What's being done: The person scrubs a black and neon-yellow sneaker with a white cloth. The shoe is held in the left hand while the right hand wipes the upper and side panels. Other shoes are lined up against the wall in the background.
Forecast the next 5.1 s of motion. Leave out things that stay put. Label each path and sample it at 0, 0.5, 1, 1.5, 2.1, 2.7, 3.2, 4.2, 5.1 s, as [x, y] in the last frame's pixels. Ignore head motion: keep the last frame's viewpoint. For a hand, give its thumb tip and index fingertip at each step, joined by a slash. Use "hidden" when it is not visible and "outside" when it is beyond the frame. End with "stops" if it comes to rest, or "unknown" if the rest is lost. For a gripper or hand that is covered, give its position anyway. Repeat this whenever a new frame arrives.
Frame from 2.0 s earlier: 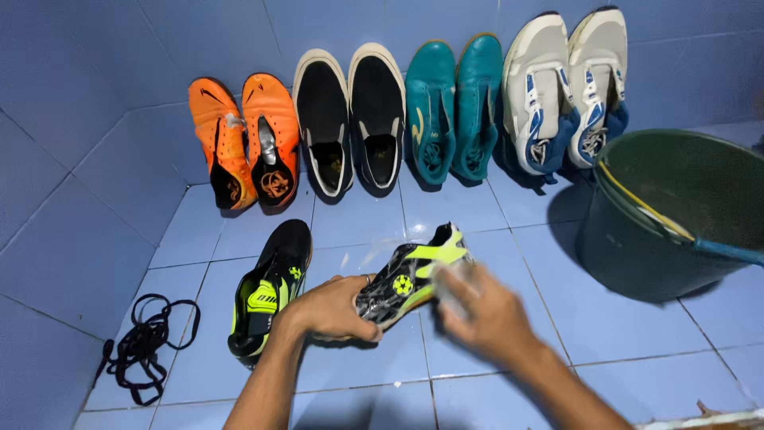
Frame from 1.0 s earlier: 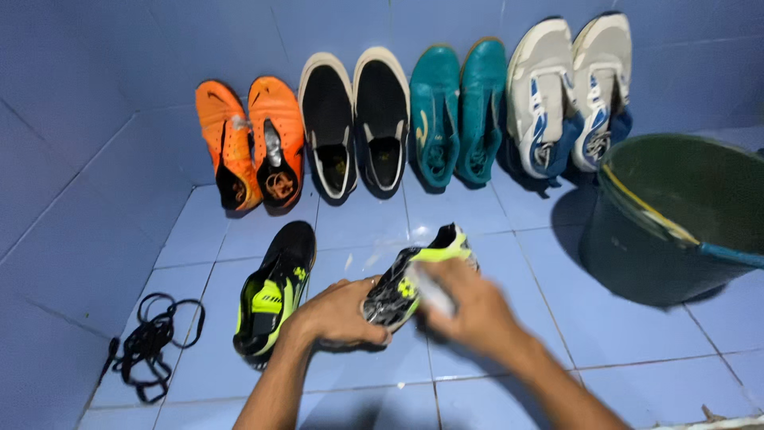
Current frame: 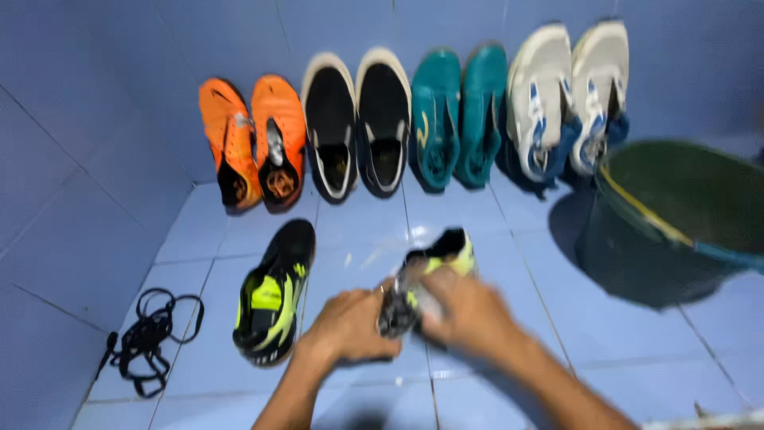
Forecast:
black and neon-yellow sneaker: [408, 290] [407, 289] [409, 282] [405, 275] [402, 272] [402, 268] [402, 271] [411, 279] [412, 282]
small white scrubbing brush: [423, 296] [420, 290] [426, 290] [434, 291] [455, 270] [435, 289] [431, 295] [451, 260] [424, 287]
left hand: [394, 346]/[389, 301] [395, 344]/[388, 300] [389, 337]/[390, 291] [394, 332]/[386, 292] [392, 326]/[388, 293] [390, 316]/[392, 298] [401, 325]/[396, 287] [407, 338]/[397, 291] [412, 338]/[398, 293]
right hand: [421, 316]/[417, 277] [418, 305]/[406, 270] [425, 310]/[412, 267] [432, 313]/[424, 274] [451, 290]/[449, 247] [429, 301]/[428, 260] [424, 312]/[419, 268] [447, 278]/[442, 235] [418, 304]/[405, 262]

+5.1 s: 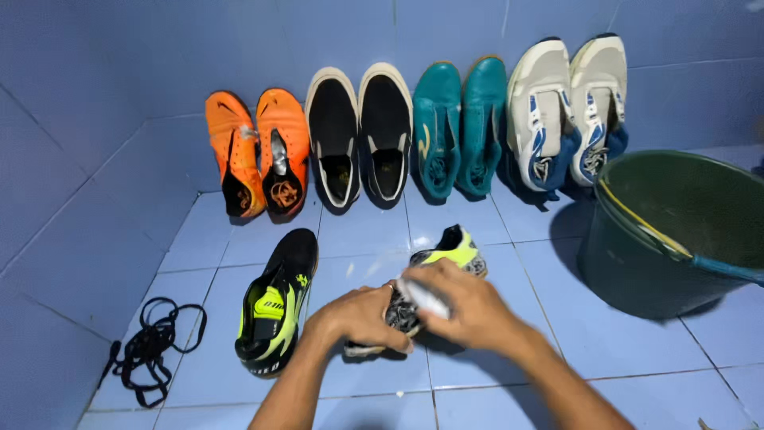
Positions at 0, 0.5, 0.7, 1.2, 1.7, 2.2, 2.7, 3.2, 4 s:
small white scrubbing brush: [424, 297] [426, 300] [444, 275] [458, 272] [470, 266] [468, 263] [443, 279] [442, 287] [440, 288]
left hand: [412, 349]/[399, 303] [403, 346]/[398, 307] [404, 337]/[396, 303] [404, 339]/[394, 305] [404, 339]/[394, 303] [406, 344]/[394, 305] [407, 348]/[399, 297] [405, 347]/[396, 274] [407, 340]/[378, 270]
right hand: [418, 314]/[406, 272] [426, 318]/[412, 278] [440, 290]/[436, 249] [449, 290]/[452, 251] [462, 283]/[462, 244] [460, 278]/[460, 238] [437, 293]/[436, 252] [432, 318]/[424, 282] [431, 308]/[425, 273]

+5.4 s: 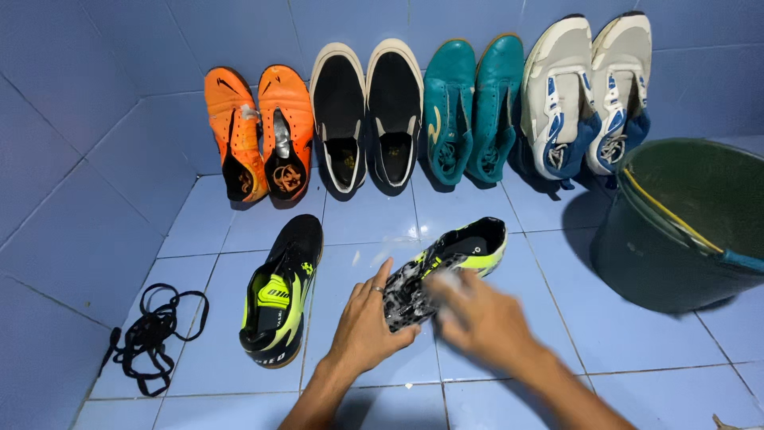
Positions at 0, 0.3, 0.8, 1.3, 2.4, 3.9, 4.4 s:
small white scrubbing brush: [446, 293] [459, 274] [463, 283] [464, 287] [476, 273] [475, 268] [488, 265]
left hand: [417, 330]/[387, 258] [415, 328]/[385, 258] [415, 328]/[386, 258] [414, 326]/[384, 258] [415, 326]/[385, 257] [414, 322]/[386, 257] [409, 314]/[393, 263]
right hand: [440, 320]/[429, 282] [453, 299]/[446, 260] [458, 303]/[447, 266] [464, 308]/[453, 266] [471, 291]/[468, 250] [470, 286]/[466, 249] [482, 278]/[485, 241]

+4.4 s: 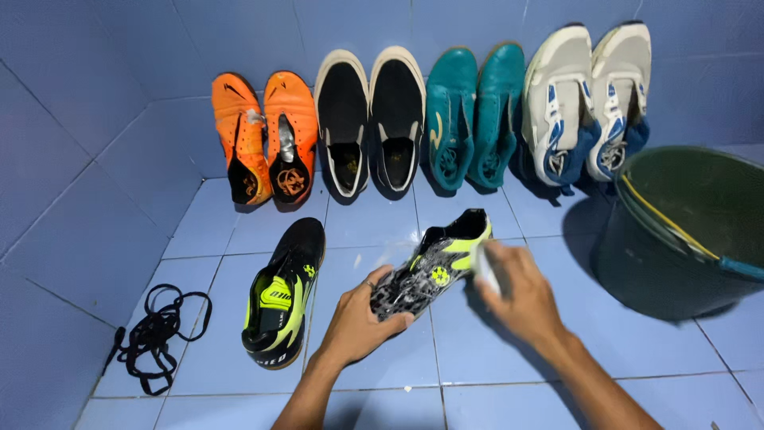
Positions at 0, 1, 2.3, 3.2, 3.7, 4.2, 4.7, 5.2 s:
small white scrubbing brush: [487, 269] [466, 271] [437, 320] [448, 320] [439, 341] [441, 339] [442, 331] [446, 318]
left hand: [409, 316]/[394, 265] [401, 310]/[400, 277] [405, 308]/[400, 280] [422, 333]/[419, 296] [412, 353]/[425, 295] [414, 353]/[423, 298] [418, 347]/[414, 287] [417, 346]/[420, 288]
right hand: [482, 282]/[485, 244] [462, 283]/[465, 242] [430, 335]/[425, 294] [443, 337]/[438, 288] [437, 371]/[423, 323] [438, 365]/[424, 336] [438, 357]/[431, 318] [444, 339]/[443, 301]

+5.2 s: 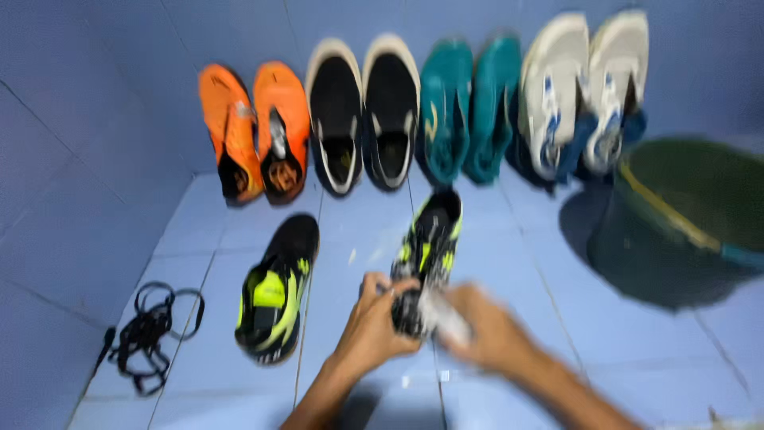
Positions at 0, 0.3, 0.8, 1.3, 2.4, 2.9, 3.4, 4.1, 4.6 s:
black and neon-yellow sneaker: [426, 263] [418, 257] [415, 264] [411, 262] [413, 261] [398, 266] [380, 285] stops
small white scrubbing brush: [443, 315] [445, 296] [441, 304] [434, 312] [444, 323] [456, 324] [468, 283] [460, 273] [470, 284]
left hand: [414, 344]/[417, 285] [426, 350]/[415, 280] [419, 361]/[420, 292] [423, 360]/[417, 285] [425, 361]/[424, 296] [431, 351]/[425, 290] [418, 331]/[416, 288] [420, 327]/[419, 282] [426, 328]/[419, 279]
right hand: [441, 337]/[439, 298] [444, 313]/[428, 276] [441, 323]/[424, 292] [430, 323]/[418, 290] [450, 343]/[437, 306] [450, 338]/[442, 300] [463, 297]/[464, 259] [453, 284]/[450, 247] [463, 300]/[465, 258]

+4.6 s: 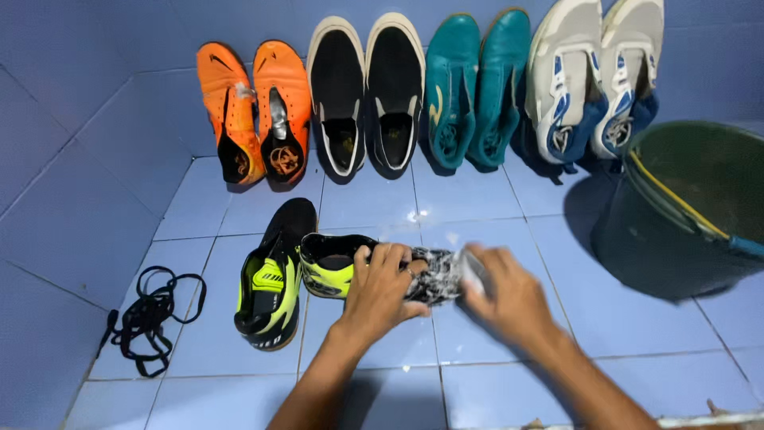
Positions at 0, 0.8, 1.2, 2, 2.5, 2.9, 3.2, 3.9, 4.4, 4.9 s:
small white scrubbing brush: [473, 271] [454, 281] [453, 241] [442, 274] [442, 275] [450, 256] [447, 262] [429, 255] [434, 259] [441, 264]
left hand: [427, 314]/[421, 265] [424, 315]/[422, 269] [424, 313]/[420, 270] [396, 307]/[385, 255] [390, 304]/[382, 264] [390, 298]/[389, 259] [391, 299]/[390, 260] [391, 297]/[389, 257] stops
right hand: [466, 286]/[468, 245] [447, 286]/[446, 247] [452, 260]/[442, 219] [437, 296]/[430, 268] [436, 300]/[429, 266] [446, 276]/[457, 250] [437, 288]/[440, 248] [422, 278]/[432, 249] [430, 279]/[440, 258] [436, 290]/[446, 263]

